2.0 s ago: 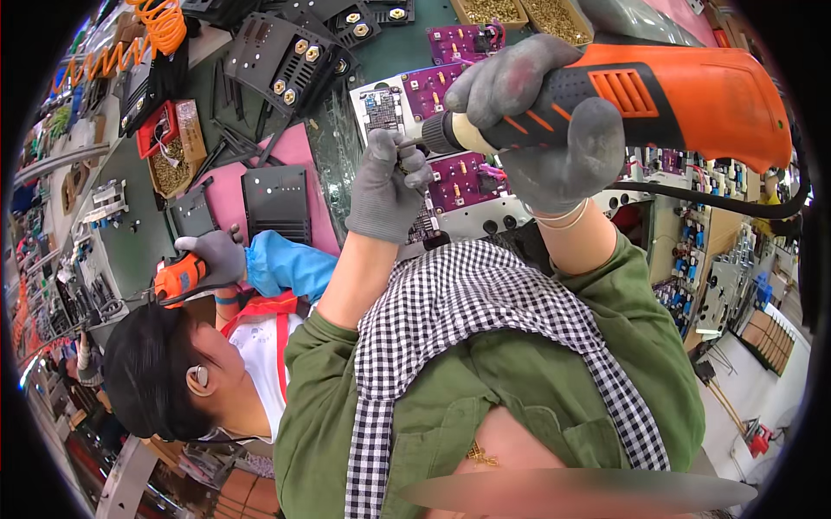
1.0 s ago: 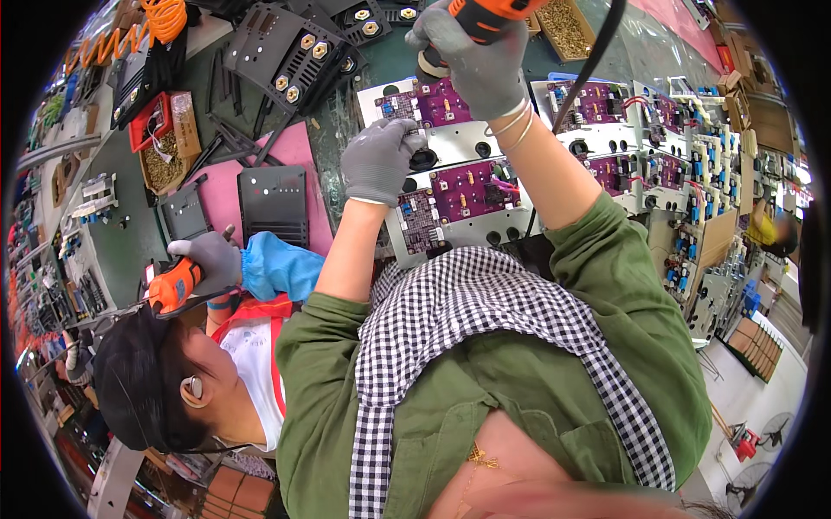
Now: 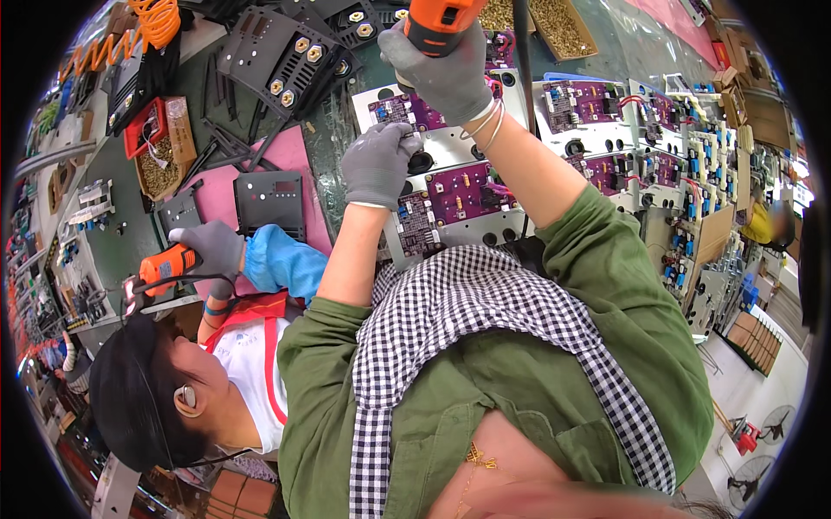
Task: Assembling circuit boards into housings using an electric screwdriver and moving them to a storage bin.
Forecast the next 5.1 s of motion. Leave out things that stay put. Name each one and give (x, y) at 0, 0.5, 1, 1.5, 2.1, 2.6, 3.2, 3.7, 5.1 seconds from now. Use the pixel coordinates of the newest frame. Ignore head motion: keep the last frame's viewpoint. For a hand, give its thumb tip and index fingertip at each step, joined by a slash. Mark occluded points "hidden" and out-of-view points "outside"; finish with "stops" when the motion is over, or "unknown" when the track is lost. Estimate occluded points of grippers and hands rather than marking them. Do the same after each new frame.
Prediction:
orange and black electric screwdriver: (439, 21) (484, 24) (532, 44) (550, 47) (538, 49) (474, 64) (439, 75) (497, 28) (540, 38)
left hand: (416, 138)/(406, 131) (353, 135)/(364, 131) (355, 134)/(382, 138) (352, 135)/(373, 139) (354, 130)/(380, 152) (404, 157)/(392, 151) (408, 155)/(396, 153) (364, 154)/(364, 144) (364, 137)/(385, 138)
right hand: (380, 36)/(402, 23) (414, 23)/outside (439, 63)/(419, 72) (438, 61)/(440, 74) (449, 63)/(442, 76) (391, 111)/(406, 48) (380, 130)/(385, 71) (416, 60)/(425, 54) (447, 44)/outside

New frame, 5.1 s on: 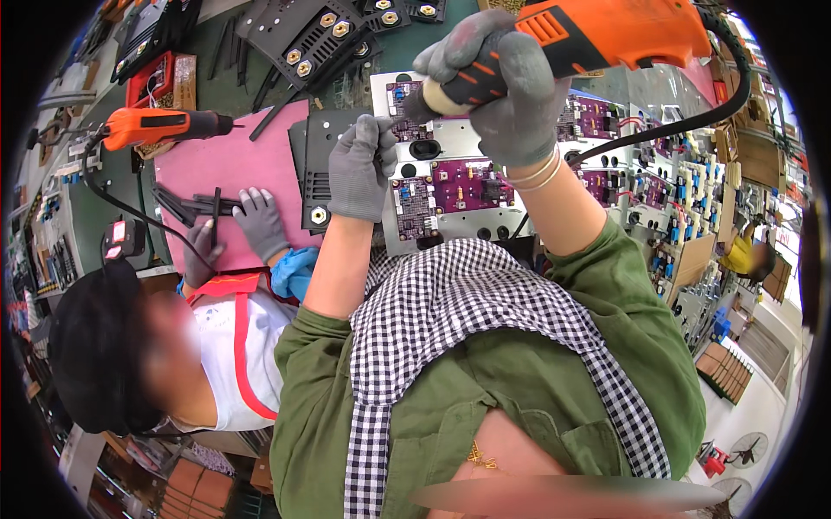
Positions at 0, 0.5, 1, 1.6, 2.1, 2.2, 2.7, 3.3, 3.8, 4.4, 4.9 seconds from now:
orange and black electric screwdriver: (571, 43) (592, 63) (539, 68) (495, 84) (595, 74) (594, 70) (570, 60) (455, 7) (415, 11) (671, 134) (703, 240)
left hand: (365, 118)/(385, 122) (357, 123)/(382, 136) (356, 141)/(367, 126) (360, 131)/(372, 133) (356, 120)/(388, 137) (357, 120)/(387, 137) (357, 117)/(383, 138) (370, 142)/(382, 127) (358, 134)/(364, 132) (383, 143)/(402, 145) (420, 167)/(429, 158)
right hand: (483, 29)/outside (549, 65)/(472, 60) (463, 85)/(488, 29) (422, 113)/(441, 56) (528, 74)/(471, 68) (530, 73)/(469, 66) (489, 63)/(456, 62) outside (359, 19)/outside (671, 129)/(598, 10) (688, 251)/(615, 199)

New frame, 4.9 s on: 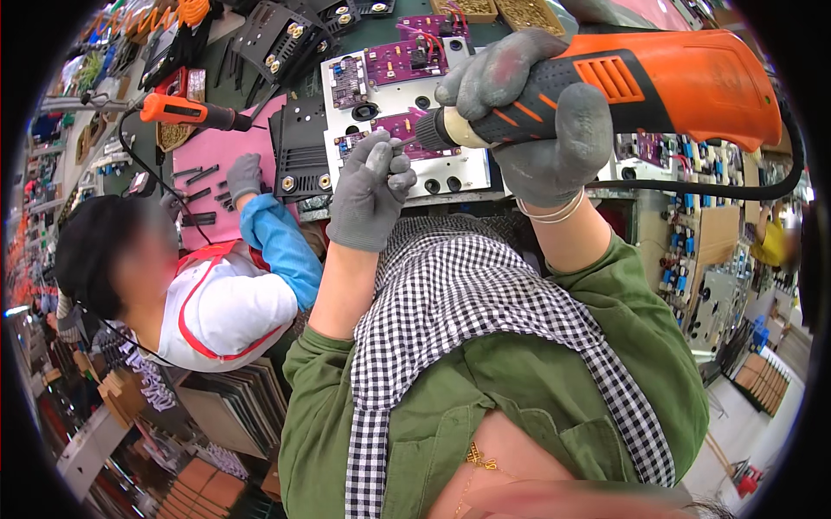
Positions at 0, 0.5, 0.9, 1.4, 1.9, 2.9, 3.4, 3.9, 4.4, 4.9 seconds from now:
orange and black electric screwdriver: (617, 91) (628, 141) (654, 171) (646, 152) (628, 101) (530, 67) (520, 72) (563, 79) (575, 97) (525, 95)
left hand: (376, 141)/(384, 133) (376, 149)/(403, 154) (394, 143)/(424, 152) (400, 151)/(422, 160) (467, 145)/(453, 129) (465, 170)/(457, 161) (461, 170)/(458, 158) (429, 163)/(436, 165) (419, 155)/(441, 164) (404, 175)/(414, 170)
right hand: (587, 98)/(496, 88) (622, 158)/(527, 115) (622, 193)/(539, 145) (609, 161)/(533, 133) (577, 103)/(555, 91) (476, 82)/(479, 76) (461, 92)/(474, 84) (498, 95)/(487, 97) (509, 115)/(483, 115) (460, 130)/(467, 71)

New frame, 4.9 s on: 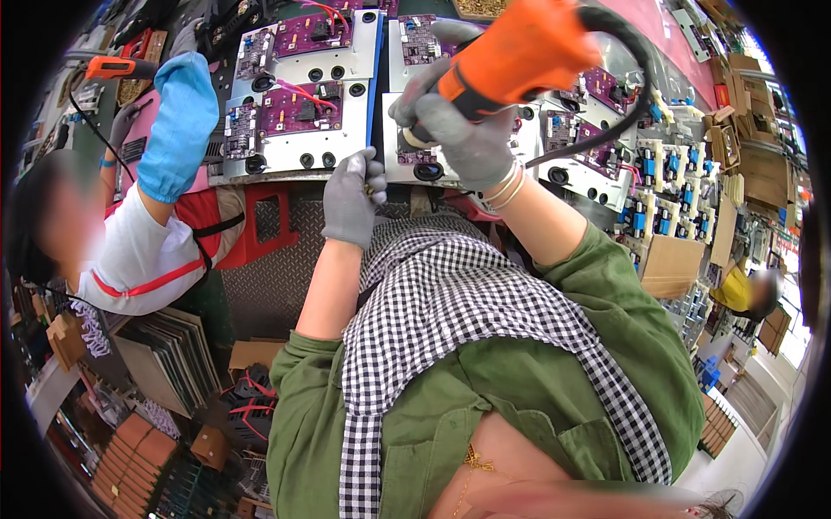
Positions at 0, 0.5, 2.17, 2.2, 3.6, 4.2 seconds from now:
orange and black electric screwdriver: (506, 62) (468, 93) (588, 95) (588, 95) (490, 120) (579, 71)
left hand: (357, 152)/(370, 147) (395, 175)/(393, 172) (381, 143)/(408, 151) (381, 142)/(407, 150) (369, 154)/(373, 149) (368, 130)/(391, 152)
right hand: (421, 96)/(439, 29) (399, 135)/(410, 70) (499, 117)/(466, 110) (501, 118)/(466, 109) (425, 147)/(435, 126) (492, 85)/(455, 67)

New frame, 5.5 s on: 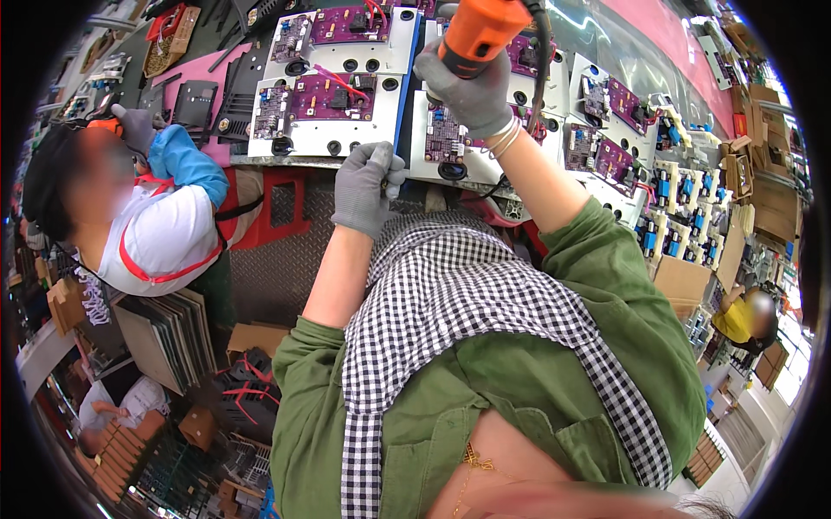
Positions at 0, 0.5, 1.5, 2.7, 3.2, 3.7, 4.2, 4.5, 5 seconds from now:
orange and black electric screwdriver: (478, 34) (631, 52) outside outside outside outside outside stops
left hand: (382, 148)/(390, 145) (398, 110)/(419, 124) (417, 40)/(436, 60) (458, 77)/(452, 68) (458, 61)/(446, 50) (469, 49)/(466, 39) stops
right hand: (425, 59)/(439, 29) (588, 56)/(531, 48) outside outside outside outside outside outside outside

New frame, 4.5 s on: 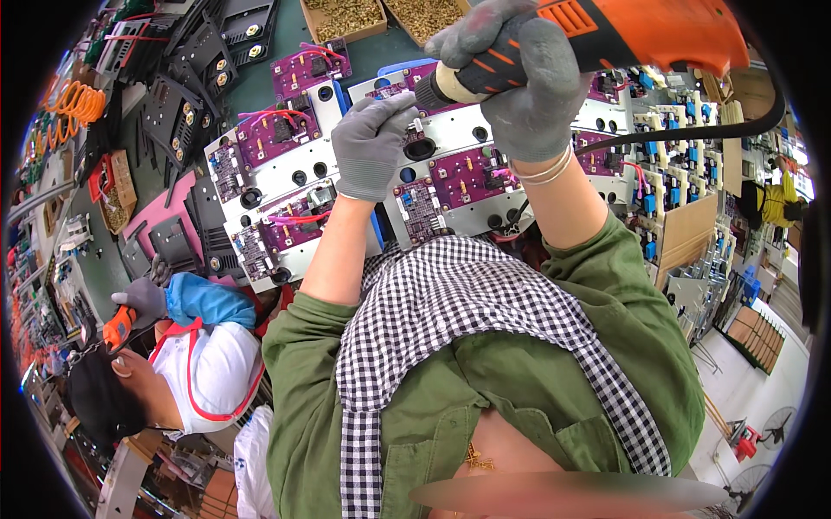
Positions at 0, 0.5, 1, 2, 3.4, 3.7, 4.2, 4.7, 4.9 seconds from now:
orange and black electric screwdriver: (597, 34) (597, 37) (476, 15) (443, 18) (510, 116) (506, 121) (512, 114) (447, 67) (435, 87)
left hand: (411, 113)/(409, 97) (409, 113)/(407, 95) (416, 140)/(396, 113) (418, 128)/(408, 116) (343, 167)/(369, 167) (327, 169)/(362, 173) (333, 174)/(362, 169) (346, 186)/(352, 171) (342, 181)/(350, 174)
right hand: (531, 6)/(497, 13) (528, 17)/(489, 17) (412, 13)/outside (396, 25)/(411, 15) (449, 131)/(410, 123) (455, 152)/(378, 111) (404, 135)/(395, 143) (374, 109)/(389, 52) (364, 130)/(376, 111)

